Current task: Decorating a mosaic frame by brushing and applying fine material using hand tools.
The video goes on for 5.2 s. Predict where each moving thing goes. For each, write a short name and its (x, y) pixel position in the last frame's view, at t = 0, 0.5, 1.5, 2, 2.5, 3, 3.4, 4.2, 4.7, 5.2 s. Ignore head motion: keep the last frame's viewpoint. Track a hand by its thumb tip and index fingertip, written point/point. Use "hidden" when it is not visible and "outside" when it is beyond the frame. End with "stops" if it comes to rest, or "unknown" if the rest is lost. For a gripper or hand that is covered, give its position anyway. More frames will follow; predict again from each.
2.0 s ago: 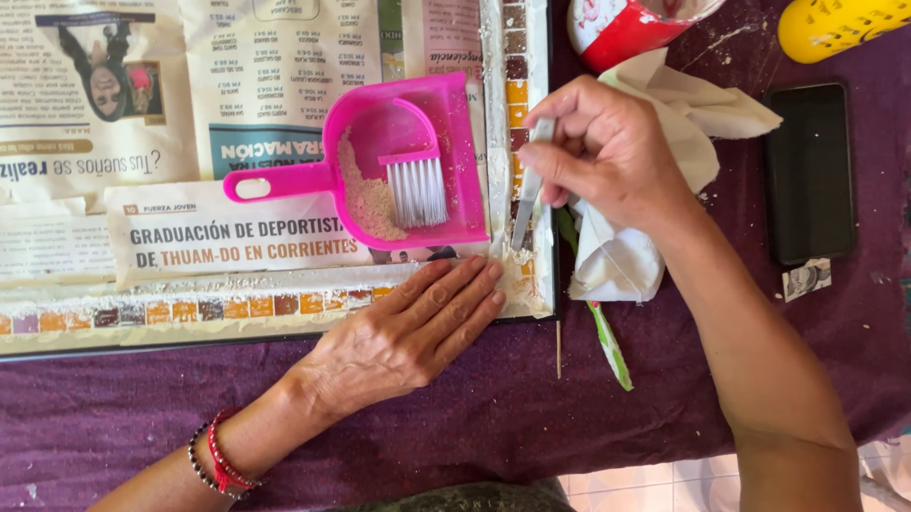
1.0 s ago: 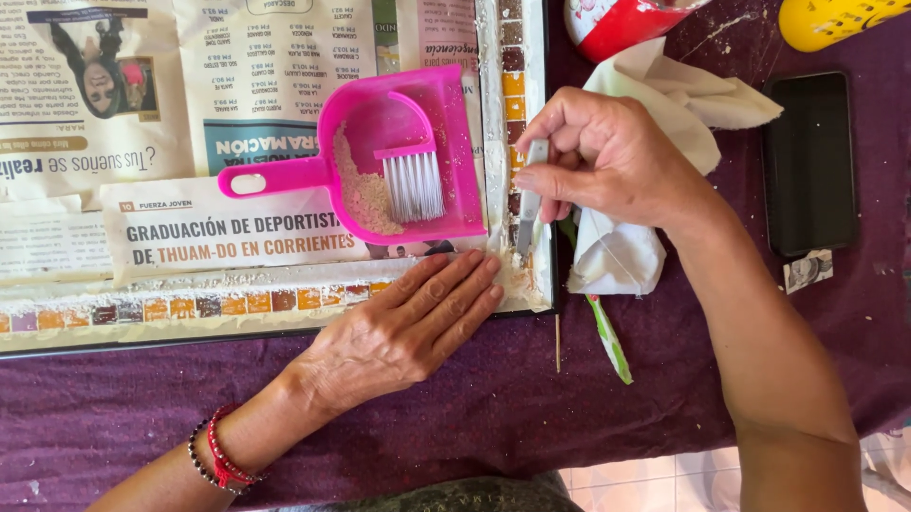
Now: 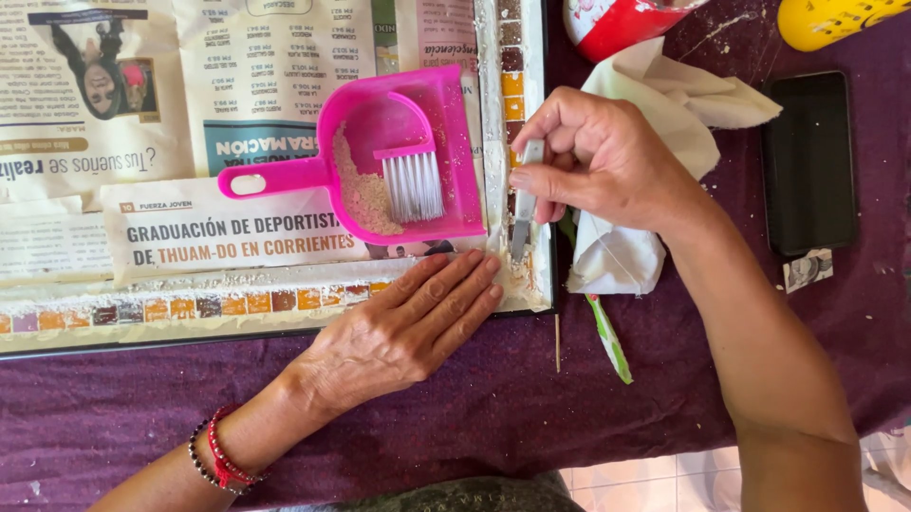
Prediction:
small metal scraper knife with pale handle: (525, 198) (533, 187) (537, 200) (537, 198) (534, 178) (535, 188) (540, 158) (541, 150) (559, 114) (556, 119)
right hand: (511, 183)/(517, 158) (525, 162)/(527, 142) (520, 181)/(525, 156) (525, 172)/(530, 155) (529, 146)/(534, 131) (523, 165)/(525, 137) (542, 115)/(546, 97) (544, 106)/(553, 89) (565, 72)/(585, 51) (558, 79)/(580, 54)

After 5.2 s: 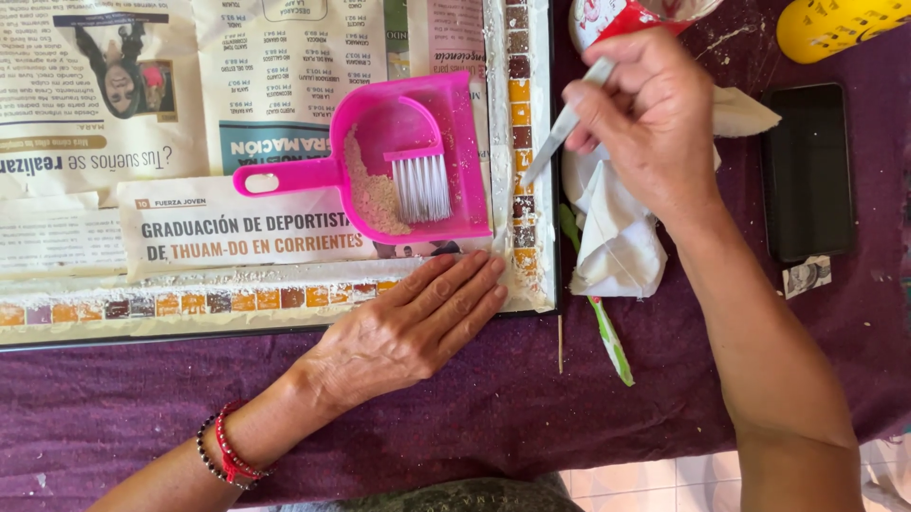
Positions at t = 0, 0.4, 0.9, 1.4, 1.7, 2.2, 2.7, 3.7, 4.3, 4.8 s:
small metal scraper knife with pale handle: (564, 125) (574, 112) (551, 151) (540, 194) (546, 208) (543, 229) (544, 227) (544, 231) (546, 233) (559, 214)
right hand: (566, 86)/(587, 62) (579, 71)/(605, 53) (550, 115)/(564, 93) (530, 169)/(539, 145) (546, 180)/(551, 162) (537, 211)/(542, 183) (545, 197)/(547, 179) (538, 212)/(542, 184) (540, 214)/(542, 182) (556, 188)/(561, 160)

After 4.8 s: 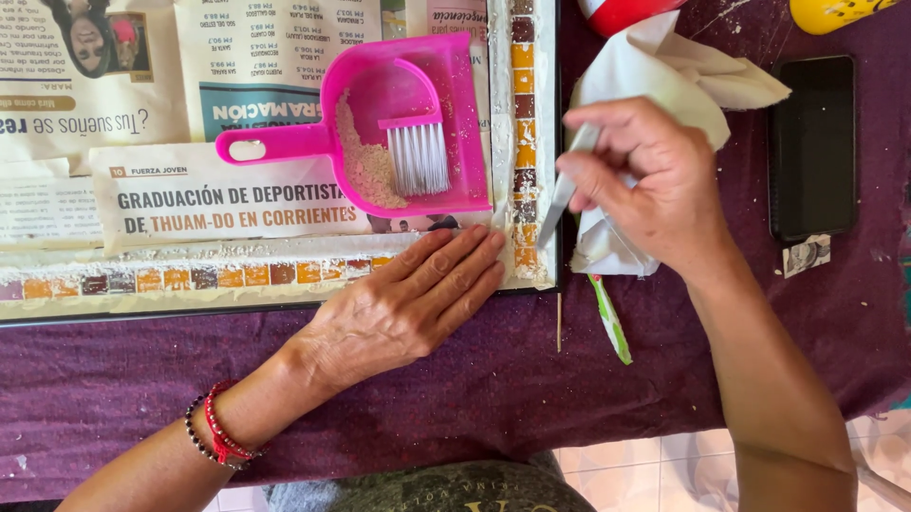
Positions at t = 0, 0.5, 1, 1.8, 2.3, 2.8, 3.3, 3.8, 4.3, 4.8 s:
small metal scraper knife with pale handle: (564, 186) (554, 201) (554, 211) (549, 198) (548, 203) (543, 205) (566, 165) (569, 169) (561, 182) (552, 205)
right hand: (562, 158)/(568, 129) (553, 165)/(552, 143) (548, 178)/(547, 156) (551, 163)/(549, 138) (552, 168)/(551, 146) (543, 179)/(546, 154) (578, 130)/(590, 108) (576, 135)/(581, 108) (562, 154)/(567, 124) (551, 174)/(542, 151)

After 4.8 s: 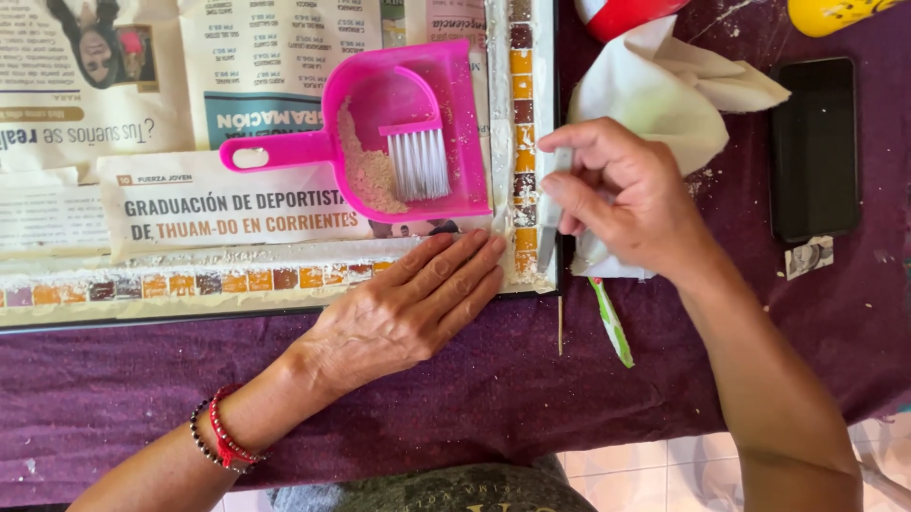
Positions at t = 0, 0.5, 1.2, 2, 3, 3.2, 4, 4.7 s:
small metal scraper knife with pale handle: (551, 209) (557, 195) (550, 199) (591, 93) (579, 97) (582, 87) (589, 82) (588, 75)
left hand: (460, 295)/(502, 268) (460, 295)/(503, 268) (460, 296)/(502, 270) (485, 303)/(502, 265) (540, 289)/(517, 210) (536, 285)/(516, 213) stops
right hand: (550, 179)/(541, 156) (557, 164)/(557, 140) (551, 164)/(550, 144) (616, 49)/(639, 20) (600, 63)/(623, 43) (607, 59)/(628, 38) (623, 53)/(646, 40) (623, 51)/(653, 51)

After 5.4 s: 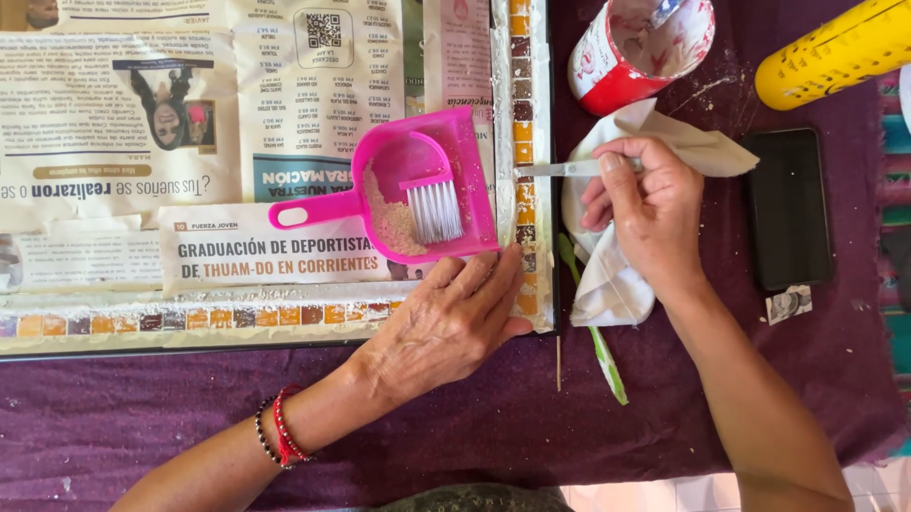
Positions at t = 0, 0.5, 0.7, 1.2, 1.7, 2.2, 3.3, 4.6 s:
small metal scraper knife with pale handle: (575, 168) (576, 171) (576, 185) (579, 219) (577, 199) (585, 214) (578, 238) (530, 194)
right hand: (605, 155)/(595, 162) (605, 160)/(592, 165) (604, 175)/(594, 179) (605, 211)/(592, 213) (604, 197)/(591, 195) (616, 214)/(602, 213) (605, 237)/(592, 237) (542, 230)/(530, 214)

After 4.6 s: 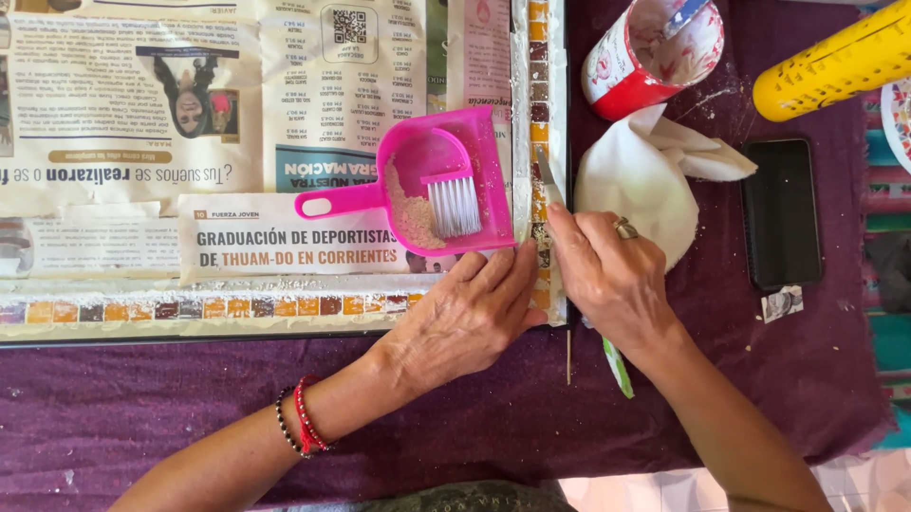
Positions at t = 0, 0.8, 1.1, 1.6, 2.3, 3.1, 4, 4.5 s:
small metal scraper knife with pale handle: (551, 191) (553, 175) (552, 172) (552, 181) (552, 166) (554, 166) (553, 197) (560, 243)
right hand: (561, 225)/(550, 210) (553, 208)/(548, 194) (552, 204)/(547, 185) (545, 213)/(537, 195) (551, 193)/(548, 181) (558, 195)/(554, 182) (557, 225)/(546, 209) (570, 274)/(557, 260)

